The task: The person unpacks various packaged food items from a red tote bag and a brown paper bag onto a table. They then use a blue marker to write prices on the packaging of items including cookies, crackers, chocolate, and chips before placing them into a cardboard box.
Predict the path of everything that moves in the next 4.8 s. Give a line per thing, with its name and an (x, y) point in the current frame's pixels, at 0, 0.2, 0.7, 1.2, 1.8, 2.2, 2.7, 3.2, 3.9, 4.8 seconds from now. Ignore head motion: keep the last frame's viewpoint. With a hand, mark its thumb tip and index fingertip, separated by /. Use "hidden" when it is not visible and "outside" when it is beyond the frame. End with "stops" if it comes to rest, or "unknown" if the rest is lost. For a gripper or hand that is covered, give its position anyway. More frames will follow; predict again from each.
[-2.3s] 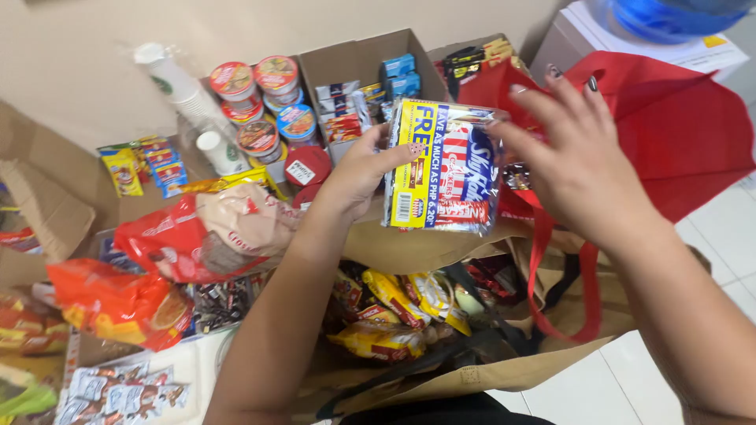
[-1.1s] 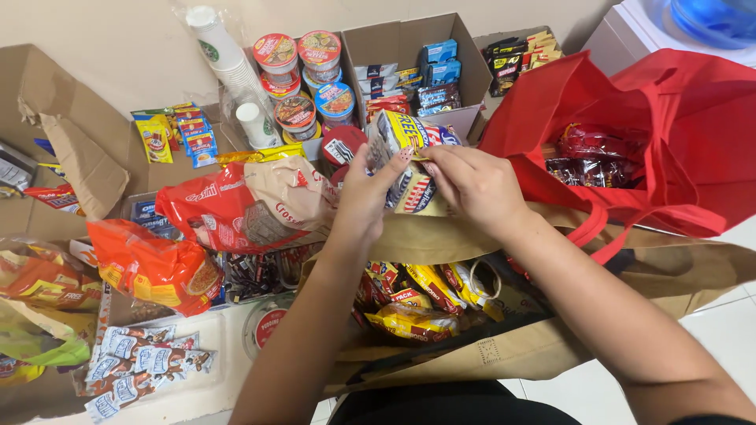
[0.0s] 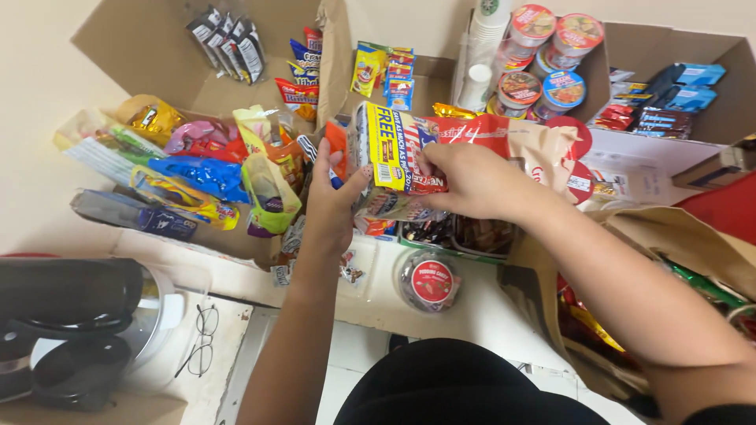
SkyFlakes cracker pack: (399, 163) (362, 163) (343, 173) (352, 190) (335, 218) (337, 221) (341, 214) (334, 204) (338, 210) (301, 153)
yellow FREE promo label: (386, 148) (374, 152) (376, 149) hidden hidden hidden hidden hidden hidden (451, 114)
red Nescafe sachets: (428, 175) (413, 177) hidden hidden hidden hidden hidden (399, 175) (413, 192) (481, 156)
blue marker: (319, 162) (309, 159) (319, 133) (354, 128) (346, 139) (351, 132) (357, 128) (328, 127) (336, 142) (241, 106)
left hand: (364, 172)/(328, 141) (355, 181)/(321, 141) (368, 165)/(337, 132) (391, 171)/(377, 137) (368, 184)/(361, 184) (367, 174)/(364, 171) (373, 167)/(368, 170) (345, 168)/(351, 175) (358, 183)/(356, 181) (291, 145)/(293, 147)
right hand: (421, 203)/(435, 177) (410, 205)/(419, 185) (400, 206)/(380, 186) (397, 220)/(394, 203) (385, 213)/(382, 205) (385, 208)/(381, 202) (386, 208)/(375, 196) (421, 153)/(416, 156) (388, 186)/(398, 176) (486, 114)/(479, 114)

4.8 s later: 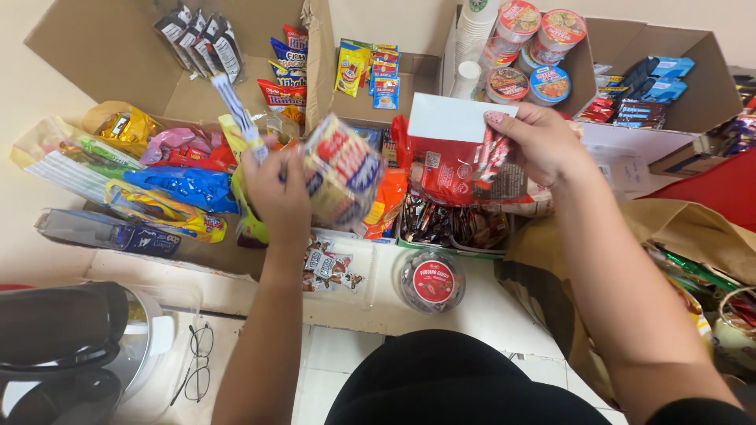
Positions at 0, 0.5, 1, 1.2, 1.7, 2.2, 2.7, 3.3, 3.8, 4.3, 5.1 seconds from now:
SkyFlakes cracker pack: (340, 172) (373, 146) (376, 123) stops
yellow FREE promo label: (458, 118) (468, 110) (457, 205) (470, 206) (470, 249) (474, 208) (476, 200) (543, 171) (439, 208) (442, 200) (487, 204)
red Nescafe sachets: (490, 159) (474, 174) (426, 192) (421, 189) (420, 217) (419, 214) (421, 219) (408, 227) (420, 236) (424, 220) (436, 225)
blue marker: (240, 118) (319, 111) (392, 173) (377, 158) (427, 206) (400, 177) (397, 183) (383, 196) (402, 195) (402, 183) (330, 217)
left hand: (296, 157)/(297, 159) (354, 143)/(342, 123) (419, 178)/(421, 181) (413, 191)/(409, 175) (430, 213)/(439, 219) (426, 217)/(430, 214) (429, 226)/(431, 221) (411, 237)/(411, 224) (436, 250)/(427, 229) (415, 217)/(418, 224) (365, 229)/(363, 233)
right hand: (495, 117)/(487, 117) (500, 144)/(505, 143) (450, 209)/(454, 189) (451, 201)/(450, 193) (459, 242)/(456, 228) (459, 205)/(459, 206) (465, 193)/(469, 192) (522, 177)/(536, 145) (426, 222)/(426, 209) (429, 208)/(435, 200) (467, 216)/(464, 206)

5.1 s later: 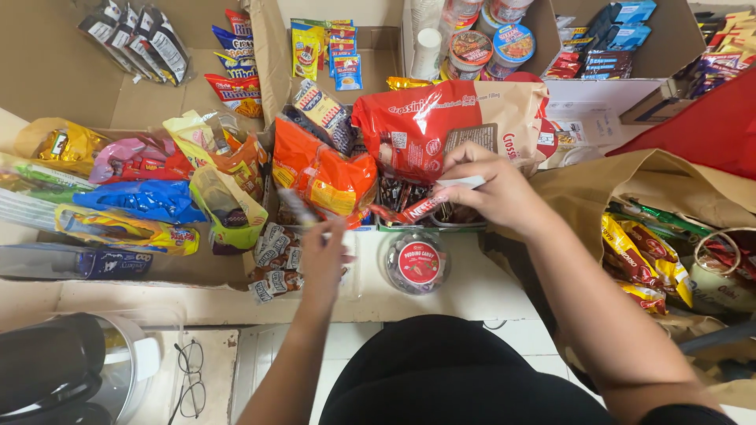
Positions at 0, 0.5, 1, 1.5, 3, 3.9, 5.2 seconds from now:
yellow FREE promo label: (461, 183) (446, 240) (464, 227) (503, 255) hidden (488, 266) hidden
red Nescafe sachets: (411, 210) (422, 203) (433, 195) (366, 174) (392, 211) (411, 245) (383, 243)
blue marker: (302, 213) (451, 158) (389, 127) (290, 122) (337, 165) (409, 197) (422, 194)
left hand: (340, 221)/(339, 224) (446, 195)/(450, 207) (424, 164)/(418, 173) (318, 123)/(331, 129) (366, 181)/(378, 176) (406, 246)/(403, 244) (386, 238)/(389, 239)
right hand: (441, 198)/(437, 187) (453, 227)/(433, 221) (462, 224)/(446, 209) (459, 247)/(464, 240) (416, 237)/(413, 221) (414, 246)/(419, 255) (430, 181)/(426, 180)

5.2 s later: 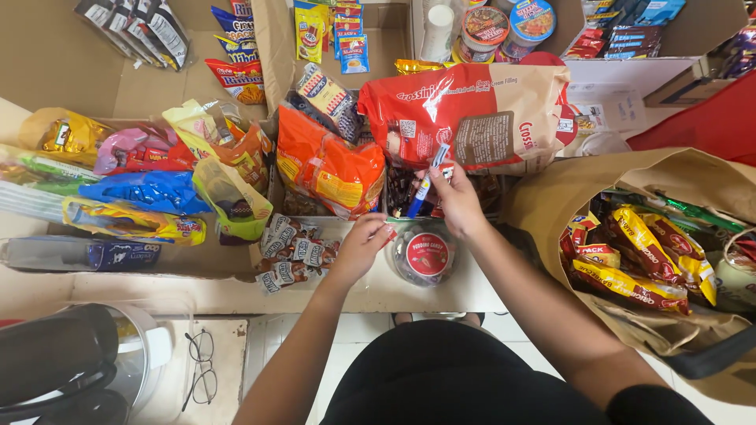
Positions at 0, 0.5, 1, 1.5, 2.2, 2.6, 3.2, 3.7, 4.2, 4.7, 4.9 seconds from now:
red Nescafe sachets: (387, 233) (404, 197) hidden hidden hidden hidden hidden hidden hidden hidden hidden
blue marker: (428, 182) (416, 165) (462, 179) outside hidden hidden outside outside outside outside outside
brown Cupp Keyk pack: hidden hidden hidden outside (747, 159) outside outside outside (728, 108) outside outside
red tote bag: (703, 128) (703, 128) (703, 128) (703, 128) outside outside outside outside outside outside outside
left hand: (390, 228)/(393, 228) (403, 195)/(400, 193) (411, 194)/(413, 189) (474, 181)/(449, 182) (742, 183)/(733, 180) outside outside outside (697, 99)/(689, 77) outside outside
right hand: (436, 168)/(431, 167) (411, 170)/(411, 157) (463, 179)/(462, 168) outside outside outside outside outside outside outside outside

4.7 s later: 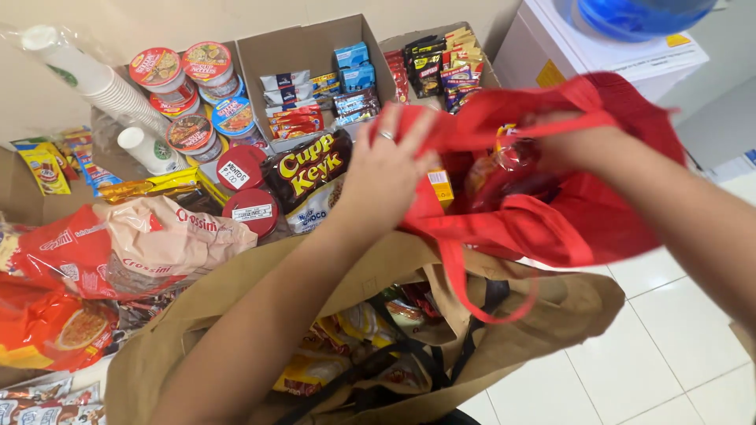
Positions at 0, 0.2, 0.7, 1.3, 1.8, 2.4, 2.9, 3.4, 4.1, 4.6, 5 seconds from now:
blue marker: (563, 90) (573, 76) (447, 96) hidden hidden hidden hidden hidden (637, 60) (463, 201) (488, 186)
red Fita crackers pack: (510, 165) (500, 131) (306, 112) (307, 158) (293, 182) stops
clear pack of cookies: hidden hidden hidden hidden hidden (472, 237) (472, 237) (471, 229) (536, 144) (124, 81) (155, 183)
red tote bag: (537, 171) (531, 173) (543, 185) (543, 185) (518, 183) (523, 203) (521, 207) (518, 211) (531, 217) stops
left hand: (419, 183)/(436, 153) (410, 141)/(412, 95) (187, 124)/(248, 103) (291, 174)/(268, 143) (444, 259)/(469, 214) (476, 288)/(469, 293) (463, 300)/(462, 302) (474, 268)/(459, 271) (478, 202)/(460, 66) (139, 111)/(75, 77) (250, 167)/(233, 124)
right hand: (523, 173)/(511, 148) (579, 145)/(567, 86) (421, 140)/(391, 71) (479, 160)/(494, 158) (442, 166)/(445, 156) (524, 236)/(504, 223) (510, 232)/(500, 225) (488, 254)/(487, 250) (560, 101)/(550, 90) (481, 215)/(469, 208) (430, 197)/(423, 177)

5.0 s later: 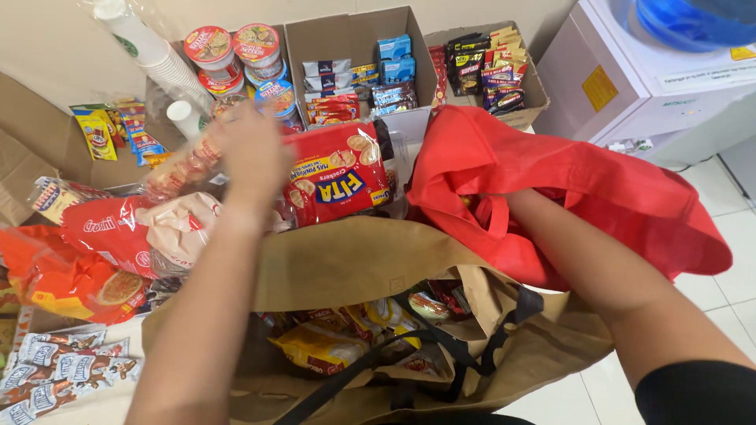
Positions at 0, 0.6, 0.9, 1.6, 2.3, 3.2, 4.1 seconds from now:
blue marker: (522, 185) (580, 158) (754, 50) (647, 101) (354, 272) (69, 300) (572, 193)
clear pack of cookies: (195, 159) (211, 151) stops
yellow and brown Cloud 9 box: hidden (541, 190) (588, 126) (508, 228) (245, 213) (204, 377) (180, 362)
red tote bag: (561, 195) (573, 194) (604, 187) (596, 125) (481, 228) stops
left hand: (287, 150)/(275, 106) (507, 156)/(527, 105) (470, 140)/(448, 121) (457, 258)/(467, 248) (222, 304)/(225, 314) (151, 423)/(137, 402) (101, 393)/(41, 394)
right hand: (458, 194)/(452, 173) (584, 211)/(583, 142) (674, 110)/(669, 51) (595, 95)/(598, 79) (325, 227)/(323, 201) (30, 337)/(20, 274) (537, 192)/(522, 167)

